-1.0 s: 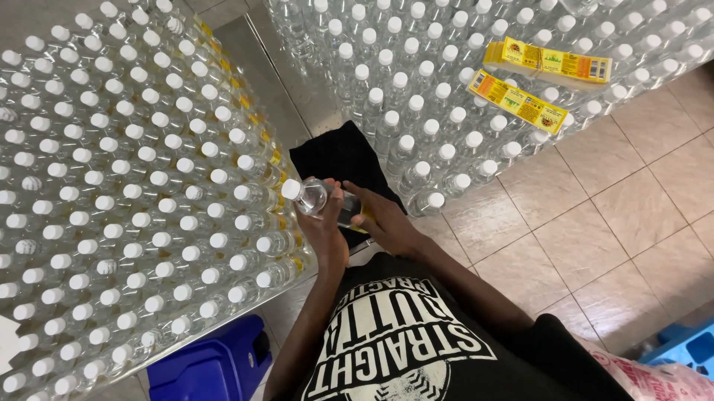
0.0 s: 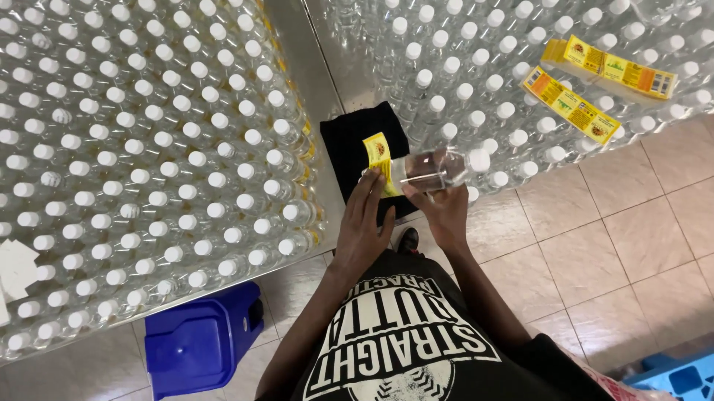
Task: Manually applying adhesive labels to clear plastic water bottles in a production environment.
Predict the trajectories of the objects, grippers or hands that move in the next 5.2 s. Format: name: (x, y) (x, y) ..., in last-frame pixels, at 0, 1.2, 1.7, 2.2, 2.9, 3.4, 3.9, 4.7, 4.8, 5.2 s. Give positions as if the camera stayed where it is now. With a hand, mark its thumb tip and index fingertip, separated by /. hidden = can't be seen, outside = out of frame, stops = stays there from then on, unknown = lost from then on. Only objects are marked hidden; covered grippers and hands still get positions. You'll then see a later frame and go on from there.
clear bottle with yellow label: (430, 172) (379, 220) (332, 183) (315, 183) stops
left hand: (393, 206)/(384, 176) (363, 245)/(347, 208) (375, 294)/(374, 298) (377, 293)/(374, 298) (389, 283)/(370, 288) (386, 289)/(381, 293) (357, 293)/(352, 304) (364, 266)/(363, 265) (371, 264)/(370, 261) (387, 290)/(413, 274)
right hand: (403, 191)/(432, 158) (373, 240)/(378, 204) (329, 196)/(330, 164) (314, 197)/(315, 168) (371, 168)/(376, 144) unknown

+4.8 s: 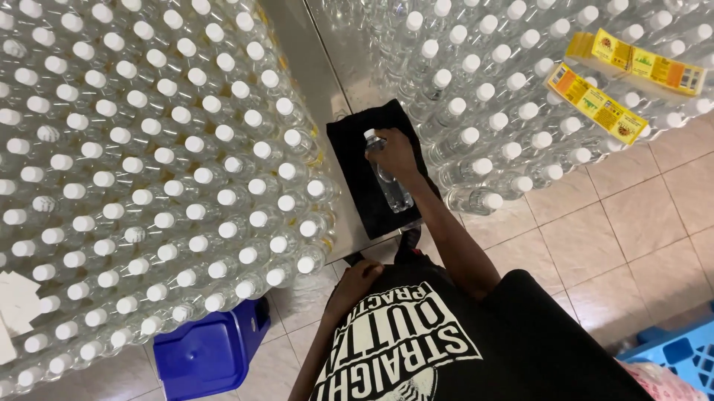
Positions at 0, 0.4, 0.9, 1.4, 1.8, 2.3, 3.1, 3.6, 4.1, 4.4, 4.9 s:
yellow adhesive label with white back: hidden hidden (601, 108) (611, 99) (468, 192) (465, 196) (429, 191) (460, 208) (454, 201) (438, 216) (398, 214)
left hand: (385, 265)/(382, 261) (414, 302)/(437, 282) (456, 273)/(468, 265) (478, 256)/(491, 239) (437, 187)/(427, 173) (444, 196)/(438, 185) (392, 174)/(385, 163) (452, 200)/(445, 175) (451, 217)/(454, 185) (424, 212)/(439, 196) (266, 230)/(283, 213)
right hand: (365, 154)/(376, 131) (393, 159)/(404, 129) (590, 120)/(586, 100) (618, 114)/(613, 104) (488, 189)/(485, 173) (455, 206)/(470, 176) (470, 217)/(466, 213) (474, 202)/(470, 191) (461, 201)/(455, 194) (435, 214)/(426, 210) (440, 206)/(433, 206)

